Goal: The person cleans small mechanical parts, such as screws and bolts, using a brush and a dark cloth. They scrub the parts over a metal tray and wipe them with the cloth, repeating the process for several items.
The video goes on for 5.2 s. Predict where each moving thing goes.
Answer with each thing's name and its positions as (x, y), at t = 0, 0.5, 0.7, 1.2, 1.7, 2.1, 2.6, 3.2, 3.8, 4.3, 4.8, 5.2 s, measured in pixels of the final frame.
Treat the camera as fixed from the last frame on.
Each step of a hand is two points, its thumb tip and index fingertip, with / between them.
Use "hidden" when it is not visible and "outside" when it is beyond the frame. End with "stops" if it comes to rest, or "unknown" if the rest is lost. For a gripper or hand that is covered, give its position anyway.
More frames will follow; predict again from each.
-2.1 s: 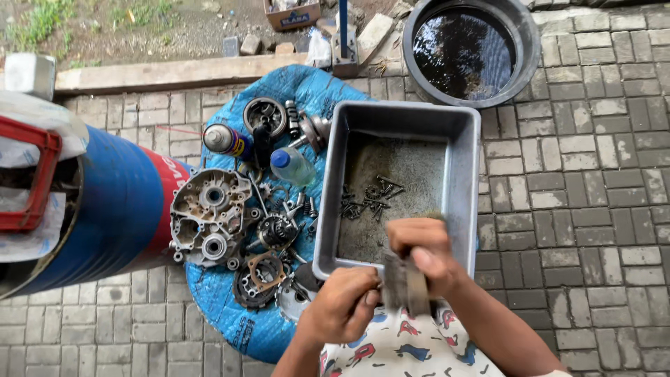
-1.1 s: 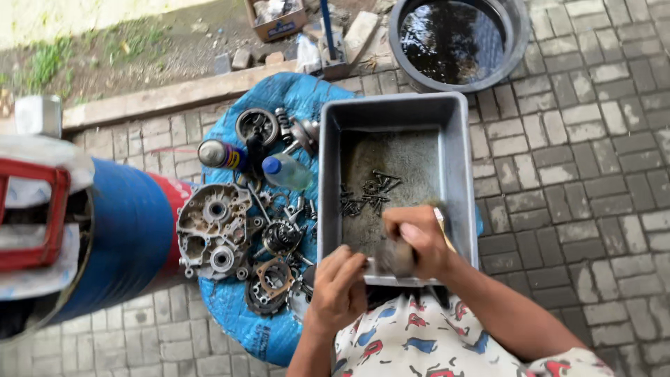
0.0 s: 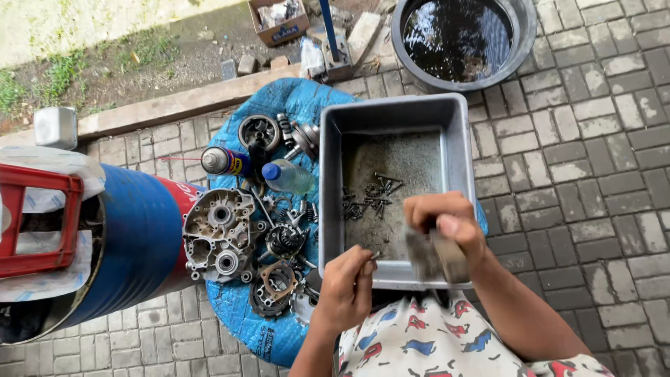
wooden wire brush: (438, 254) (396, 245) (409, 257) (403, 266) (397, 264) (377, 256) (426, 262) (409, 238) (426, 226) (438, 239) (409, 283) (369, 272)
small metal bolt: (375, 256) (370, 267) (377, 266) (371, 280) (368, 275) (368, 285) (372, 266) (376, 258) (406, 257) (406, 266) (370, 293) (349, 276)
left hand: (369, 264)/(374, 264) (362, 277)/(370, 278) (372, 277)/(376, 283) (362, 292)/(367, 297) (362, 293)/(365, 302) (356, 297)/(361, 311) (364, 276)/(364, 294) (370, 266)/(374, 286) (404, 268)/(407, 286) (404, 276)/(407, 296) (367, 304)/(377, 317) (346, 280)/(353, 299)
right hand: (443, 223)/(428, 234) (403, 222)/(406, 234) (410, 231)/(405, 245) (408, 232)/(410, 246) (402, 237)/(392, 249) (383, 227)/(388, 238) (425, 227)/(422, 244) (415, 214)/(413, 229) (427, 200)/(428, 219) (436, 214)/(435, 231) (404, 257)/(401, 270) (372, 248)/(372, 261)

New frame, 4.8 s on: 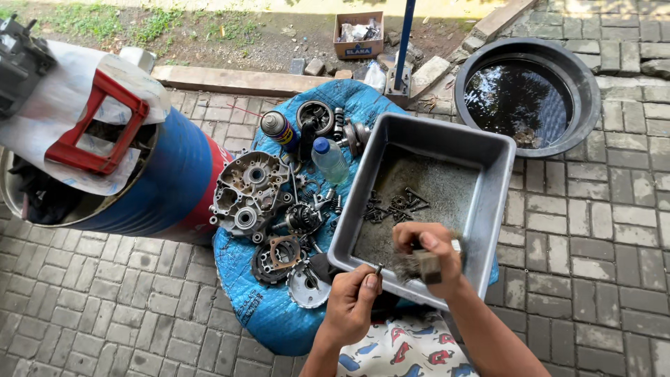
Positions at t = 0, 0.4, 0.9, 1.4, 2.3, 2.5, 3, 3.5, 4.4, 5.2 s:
wooden wire brush: (421, 265) (384, 248) (395, 216) (400, 236) (404, 228) stops
dark cloth: (387, 306) (387, 306) (387, 306) (387, 306) (357, 294) (359, 293) (415, 300) (394, 259) (393, 253) (398, 262)
small metal bolt: (378, 269) (364, 249) (365, 235) (375, 243) (341, 262) (337, 263) (353, 272) (375, 254) hidden hidden
left hand: (373, 276)/(377, 296) (360, 251)/(359, 273) (357, 241)/(347, 260) (373, 248)/(362, 264) (337, 268)/(343, 261) (336, 268)/(340, 260) (346, 274)/(356, 270) (378, 257)/(374, 264) (375, 259)/(373, 262) (379, 259)/(377, 268)
right hand: (425, 238)/(414, 257) (396, 226)/(388, 244) (406, 201)/(401, 220) (409, 216)/(402, 235) (375, 307)/(363, 295) (377, 310)/(374, 312) (454, 297)/(440, 281) (389, 251)/(387, 252) (390, 244)/(392, 240) (396, 248)/(403, 243)

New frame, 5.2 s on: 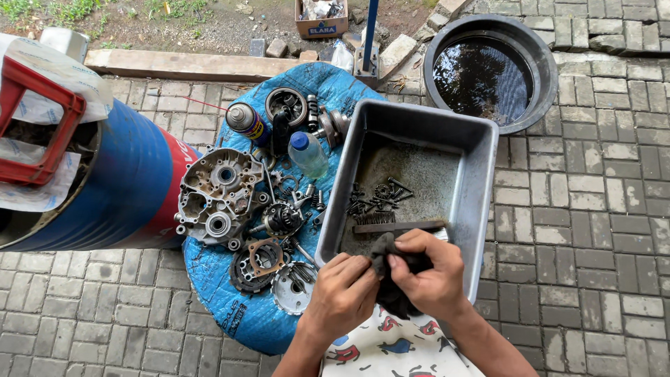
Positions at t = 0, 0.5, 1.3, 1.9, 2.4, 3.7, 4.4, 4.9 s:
dark cloth: (392, 266) (394, 270) (396, 267) (390, 261) (376, 272) (354, 287) (393, 276) (394, 276)
small metal bolt: hidden hidden hidden hidden hidden (328, 274) (281, 279) hidden
left hand: (377, 272)/(374, 281) (376, 269)/(379, 262) (373, 267)/(375, 263) (348, 262)/(362, 254) (365, 266)/(363, 273) (325, 277)/(323, 271) (284, 283)/(279, 279) (278, 290)/(278, 285)
right hand: (392, 255)/(398, 249) (397, 271)/(402, 259) (390, 268)/(402, 254) (399, 257)/(415, 240) (382, 277)/(391, 269) (364, 272)/(367, 262) (400, 244)/(401, 238) (401, 244)/(402, 239)

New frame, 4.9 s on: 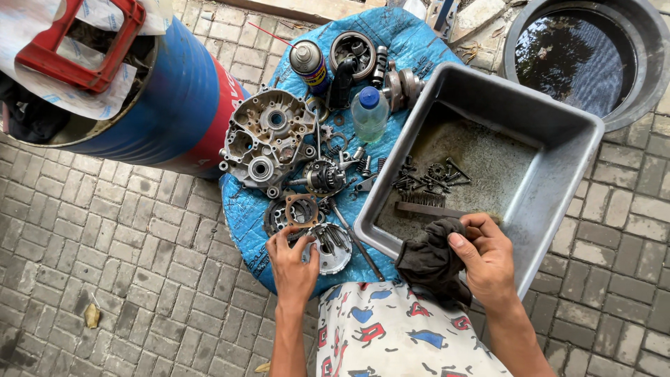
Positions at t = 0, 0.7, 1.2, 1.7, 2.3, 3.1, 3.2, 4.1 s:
wooden wire brush: (431, 209) (431, 209) (431, 209) (433, 211) (481, 229) (457, 118) (456, 118) (488, 193)
dark cloth: (433, 262) (392, 317) (363, 276) (426, 289) stops
left hand: (310, 246)/(312, 242) (332, 250)/(329, 238) (349, 281)/(356, 256) (394, 234)/(397, 223) (408, 184)/(407, 185) (447, 172)/(451, 164) (448, 177)/(444, 169) (422, 207)/(426, 213)
right hand: (455, 233)/(458, 228) (428, 341)/(416, 314) (449, 245)/(448, 227) (459, 228)/(457, 214) (508, 251)/(504, 231) (470, 139)/(476, 123) (465, 139)/(473, 116) (517, 162)/(488, 193)

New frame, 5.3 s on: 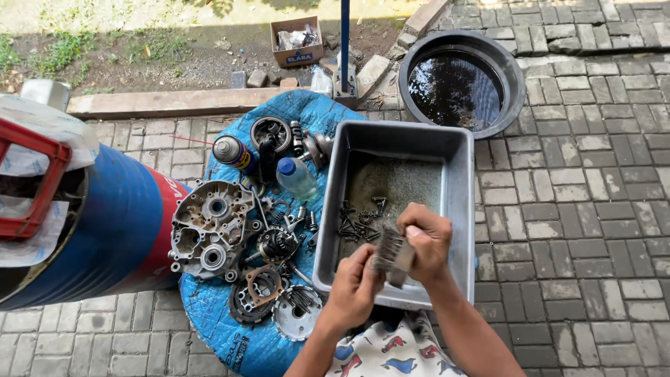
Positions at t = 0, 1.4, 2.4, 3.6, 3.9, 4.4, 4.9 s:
wooden wire brush: (396, 254) (405, 272) (426, 243) (416, 281) (408, 263) (429, 285) (419, 258)
long dark bolt: (375, 254) (379, 270) (390, 256) (393, 259) (384, 259) (386, 261) (391, 278)
left hand: (381, 261)/(387, 268) (384, 270)/(389, 280) (383, 272)/(390, 282) (389, 269)/(395, 276) (377, 271)/(381, 281) (377, 274)/(381, 282) (388, 287)/(392, 289)
right hand: (408, 231)/(403, 238) (413, 240)/(408, 249) (437, 223)/(425, 233) (426, 252)/(419, 259) (424, 237)/(417, 248) (439, 251)/(428, 257) (426, 230)/(415, 243)

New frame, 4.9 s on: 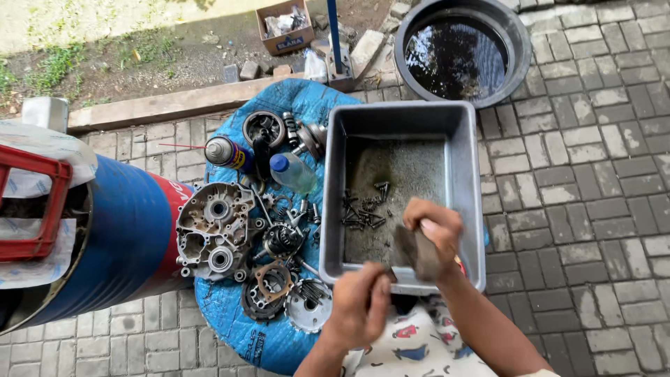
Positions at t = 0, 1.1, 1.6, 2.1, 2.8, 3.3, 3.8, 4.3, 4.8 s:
wooden wire brush: (418, 249) (409, 233) (422, 240) (423, 272) (439, 280) (415, 248) (414, 309) (407, 306) (411, 266)
long dark bolt: (389, 272) (380, 249) (383, 246) (395, 262) (396, 277) (389, 282) (380, 271) (363, 256) (391, 279)
left hand: (386, 283)/(392, 283) (376, 267)/(384, 272) (376, 264)/(384, 268) (391, 283)/(397, 278) (381, 288)/(389, 288) (372, 292)/(376, 293) (377, 276)/(377, 274) (370, 262)/(379, 260) (396, 292)/(396, 301)
right hand: (422, 220)/(413, 233) (419, 214)/(411, 223) (430, 220)/(422, 224) (428, 233)/(424, 244) (429, 241)/(426, 255) (415, 226)/(410, 245) (397, 270)/(394, 272) (396, 268)/(390, 266) (423, 238)/(419, 251)

